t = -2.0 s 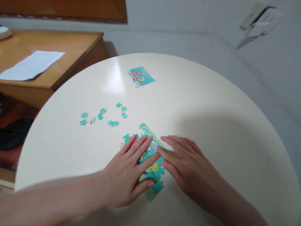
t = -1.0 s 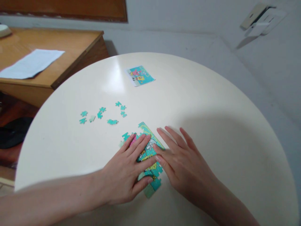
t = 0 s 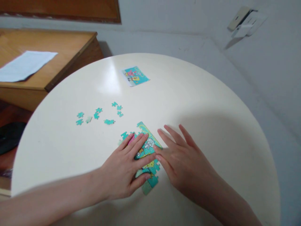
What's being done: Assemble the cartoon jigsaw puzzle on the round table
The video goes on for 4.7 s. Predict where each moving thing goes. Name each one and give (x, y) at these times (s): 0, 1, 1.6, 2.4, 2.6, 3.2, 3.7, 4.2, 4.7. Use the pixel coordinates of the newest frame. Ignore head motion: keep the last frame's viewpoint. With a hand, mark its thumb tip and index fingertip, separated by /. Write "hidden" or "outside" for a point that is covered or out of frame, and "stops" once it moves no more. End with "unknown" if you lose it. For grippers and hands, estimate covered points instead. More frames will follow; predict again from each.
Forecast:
left hand: (147, 175)/(157, 155) (150, 176)/(160, 154) (153, 171)/(151, 143) (136, 153)/(148, 141) (143, 167)/(151, 146) (142, 156)/(144, 138) (139, 148)/(142, 138) (138, 146)/(141, 138) (95, 108)/(97, 113)
right hand: (155, 152)/(151, 145) (165, 134)/(158, 135) (166, 132)/(162, 135) (168, 131)/(168, 113) (169, 129)/(171, 111) (173, 130)/(173, 111) (173, 128)/(174, 122) (177, 127)/(176, 127) (178, 126)/(177, 124)

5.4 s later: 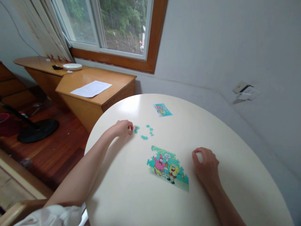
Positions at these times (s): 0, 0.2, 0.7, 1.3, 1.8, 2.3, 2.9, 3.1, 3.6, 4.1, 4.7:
partly assembled cartoon jigsaw puzzle: (168, 168) (168, 168) (168, 168) (168, 168) (168, 168) (168, 168) (168, 168) (166, 166) (176, 160) stops
pale green jigsaw piece: (131, 132) (131, 132) (137, 130) (168, 144) (168, 143) (172, 151) (170, 150) (165, 148) (165, 145) (162, 149) (161, 156)
left hand: (129, 132)/(131, 131) (129, 133)/(131, 131) (138, 131)/(138, 131) (166, 143)/(167, 145) (168, 147)/(165, 145) (171, 152)/(168, 150) (164, 149)/(169, 151) (164, 147)/(164, 148) (161, 145)/(167, 147) (161, 151)/(160, 150) (159, 158)/(158, 158)
right hand: (195, 153)/(194, 152) (194, 152)/(194, 152) (196, 151)/(195, 151) (195, 152)/(194, 151) (187, 153)/(181, 150) (173, 155)/(171, 151) (175, 156)/(171, 150) (166, 165)/(165, 152) (175, 162)/(174, 150) stops

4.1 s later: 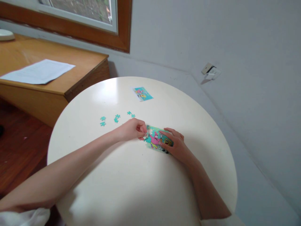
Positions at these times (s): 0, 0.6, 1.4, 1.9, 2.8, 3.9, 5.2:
pale green jigsaw piece: (146, 134) (146, 141) (148, 141) (148, 141) (146, 144) stops
left hand: (146, 136)/(145, 135) (144, 143)/(143, 144) (143, 142)/(144, 143) (143, 142)/(142, 143) (133, 108)/(131, 108) (111, 97)/(107, 99) (125, 102)/(118, 108)
right hand: (160, 142)/(159, 132) (160, 142)/(159, 133) (160, 142)/(159, 133) (160, 142)/(159, 133) (172, 132)/(173, 132) (174, 131)/(178, 137) (173, 131)/(183, 141)

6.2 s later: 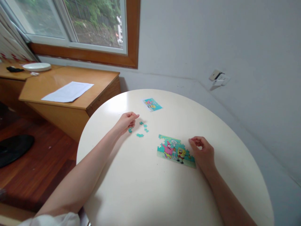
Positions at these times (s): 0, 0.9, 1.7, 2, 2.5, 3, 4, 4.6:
turquoise jigsaw piece: (142, 123) (142, 123) (140, 125) (139, 124) (137, 125) (137, 125) (154, 131) (155, 131)
left hand: (142, 115)/(134, 119) (137, 126)/(143, 124) (136, 126)/(142, 125) (136, 126)/(139, 125) (136, 125)/(136, 124) (138, 124)/(139, 124) (153, 132)/(153, 130) (155, 132)/(153, 130)

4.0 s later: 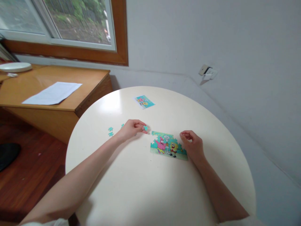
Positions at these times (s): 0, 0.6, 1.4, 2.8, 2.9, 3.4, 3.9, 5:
turquoise jigsaw piece: (146, 128) (147, 128) (158, 143) (184, 142) (185, 142) (183, 145) stops
left hand: (145, 129)/(146, 128) (147, 130)/(145, 128) (157, 141)/(155, 141) (158, 148)/(163, 146) (158, 148)/(163, 147) stops
right hand: (181, 134)/(181, 135) (181, 135)/(181, 135) (168, 140)/(164, 137) (184, 142)/(182, 141) (185, 143)/(184, 141) (184, 146)/(183, 146) stops

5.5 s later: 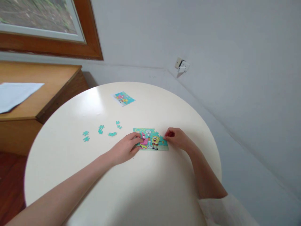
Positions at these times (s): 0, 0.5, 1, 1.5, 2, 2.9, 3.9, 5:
turquoise jigsaw piece: (119, 127) (119, 127) (119, 127) (120, 128) (122, 128) (140, 137) (161, 129) (160, 129)
left hand: (139, 146)/(146, 143) (133, 136)/(138, 136) (114, 124)/(119, 122) (118, 129)/(119, 128) (118, 129)/(120, 130) (141, 139)/(139, 139) (101, 115)/(106, 117) (101, 129)/(104, 127)
right hand: (164, 138)/(167, 139) (165, 135)/(169, 137) (164, 135)/(169, 138) (165, 135)/(169, 137) (165, 131)/(169, 134) (142, 138)/(138, 140) (161, 126)/(160, 126) (162, 127)/(160, 125)

